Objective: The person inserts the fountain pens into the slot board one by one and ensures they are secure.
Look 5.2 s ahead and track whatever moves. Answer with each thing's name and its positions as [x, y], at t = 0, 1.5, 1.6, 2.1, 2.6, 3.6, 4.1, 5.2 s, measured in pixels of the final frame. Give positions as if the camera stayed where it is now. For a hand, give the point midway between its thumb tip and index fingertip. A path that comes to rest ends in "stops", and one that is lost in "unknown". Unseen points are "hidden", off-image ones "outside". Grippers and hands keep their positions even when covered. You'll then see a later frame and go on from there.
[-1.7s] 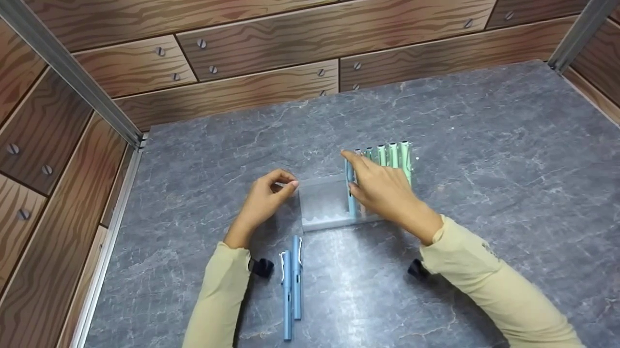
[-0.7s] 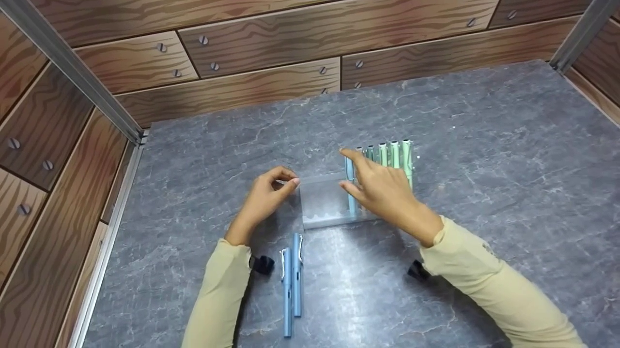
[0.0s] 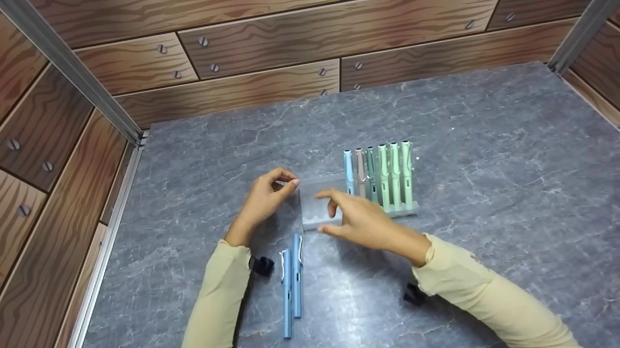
blue fountain pen: [297, 276] [297, 276] [297, 276] [297, 276] [303, 273] [314, 265] [319, 262] [334, 226]
right hand: [326, 216] [309, 249] [309, 249] [308, 251] [312, 248] [319, 241] [328, 238] [343, 208]

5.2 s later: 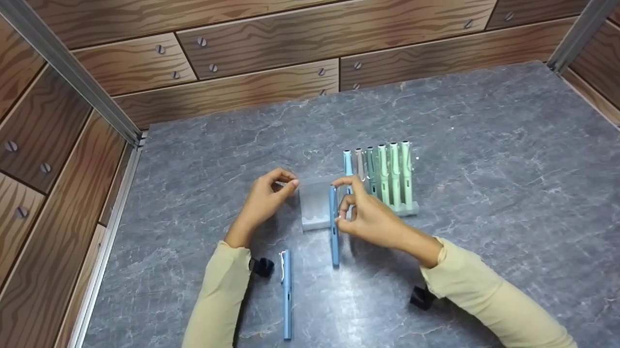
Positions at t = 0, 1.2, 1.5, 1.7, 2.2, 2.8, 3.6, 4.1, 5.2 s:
blue fountain pen: [334, 226] [341, 190] [339, 186] [339, 187] [339, 188] [340, 185] stops
right hand: [343, 209] [349, 179] [348, 177] [348, 177] [347, 178] [347, 174] [332, 188] [301, 237] [290, 265]

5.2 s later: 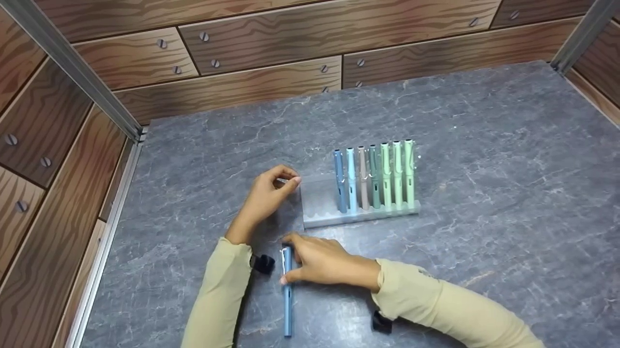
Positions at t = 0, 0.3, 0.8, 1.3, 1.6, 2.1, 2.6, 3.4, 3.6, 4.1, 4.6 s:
blue fountain pen: [288, 291] [287, 291] [288, 291] [293, 291] [295, 290] [301, 283] [304, 276] [322, 234] [327, 217] [332, 200] [332, 190]
right hand: [291, 262] [292, 262] [293, 263] [295, 266] [296, 265] [299, 259] [301, 252] [322, 212] [329, 200] [336, 183] [338, 177]

